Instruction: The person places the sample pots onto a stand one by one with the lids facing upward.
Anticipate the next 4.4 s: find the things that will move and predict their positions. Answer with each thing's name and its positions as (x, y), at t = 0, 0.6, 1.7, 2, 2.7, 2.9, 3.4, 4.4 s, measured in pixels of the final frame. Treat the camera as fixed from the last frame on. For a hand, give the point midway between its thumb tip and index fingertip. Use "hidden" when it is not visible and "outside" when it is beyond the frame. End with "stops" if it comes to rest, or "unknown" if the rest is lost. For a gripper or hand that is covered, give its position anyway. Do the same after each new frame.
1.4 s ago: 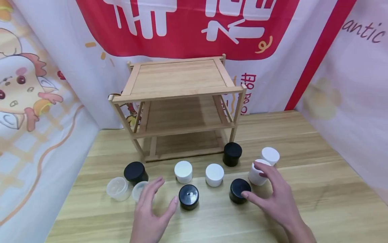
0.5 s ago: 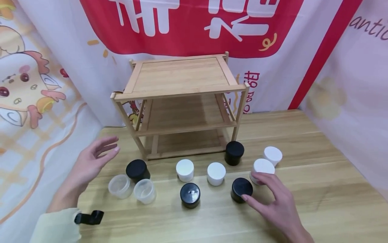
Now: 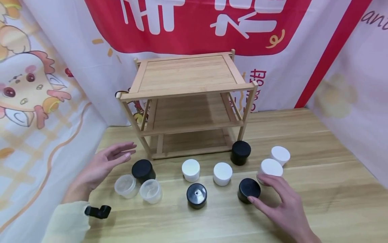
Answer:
black sample pot: (249, 191) (249, 191) (249, 190) (250, 189) (260, 178) (260, 166) (254, 144) (248, 97)
left hand: (129, 149) (140, 147) (142, 140) stops
right hand: (251, 188) (247, 189) (246, 190) (247, 189) (258, 177) (258, 167) (252, 145) (247, 93)

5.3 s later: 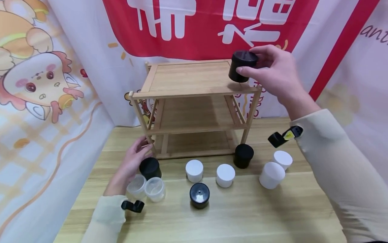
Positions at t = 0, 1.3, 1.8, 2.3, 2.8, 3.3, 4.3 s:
black sample pot: (243, 67) (228, 65) stops
right hand: (243, 58) (227, 59) (227, 60) (244, 58) (282, 120) (289, 155) (279, 160)

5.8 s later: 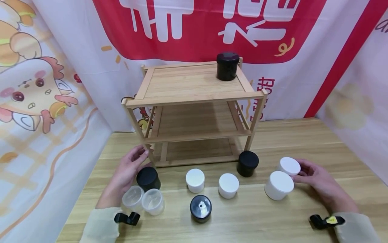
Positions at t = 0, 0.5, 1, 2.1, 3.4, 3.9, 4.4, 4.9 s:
white sample pot: (288, 167) (288, 168) (288, 167) (289, 165) (295, 132) (288, 110) (282, 91) (259, 81)
right hand: (286, 169) (285, 169) (286, 168) (286, 166) (294, 131) (287, 106) (280, 86) (258, 76)

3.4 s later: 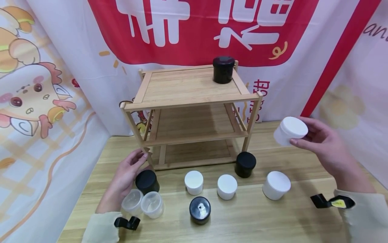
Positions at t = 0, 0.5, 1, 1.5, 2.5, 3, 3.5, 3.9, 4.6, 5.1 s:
white sample pot: (290, 132) (283, 110) (276, 92) (255, 83) (230, 79) stops
right hand: (290, 131) (282, 107) (274, 88) (253, 78) (228, 74) (228, 76) (261, 70) (283, 107) (282, 148) (273, 167)

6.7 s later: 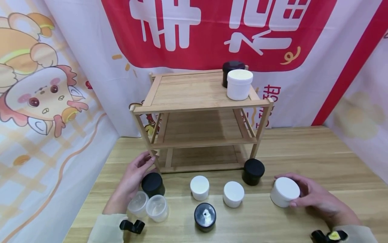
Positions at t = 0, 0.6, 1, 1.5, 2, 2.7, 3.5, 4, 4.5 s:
white sample pot: (285, 192) (284, 190) (287, 183) (294, 155) (274, 130) (241, 111) (206, 90) (194, 90) (184, 90)
right hand: (279, 188) (280, 186) (284, 180) (293, 150) (272, 123) (237, 102) (202, 82) (190, 83) (180, 81)

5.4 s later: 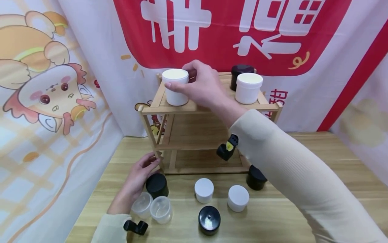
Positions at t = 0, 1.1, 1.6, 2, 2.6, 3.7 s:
white sample pot: (176, 87) (178, 76) stops
right hand: (173, 78) (176, 66) (176, 71) (176, 71) (187, 45) (272, 144)

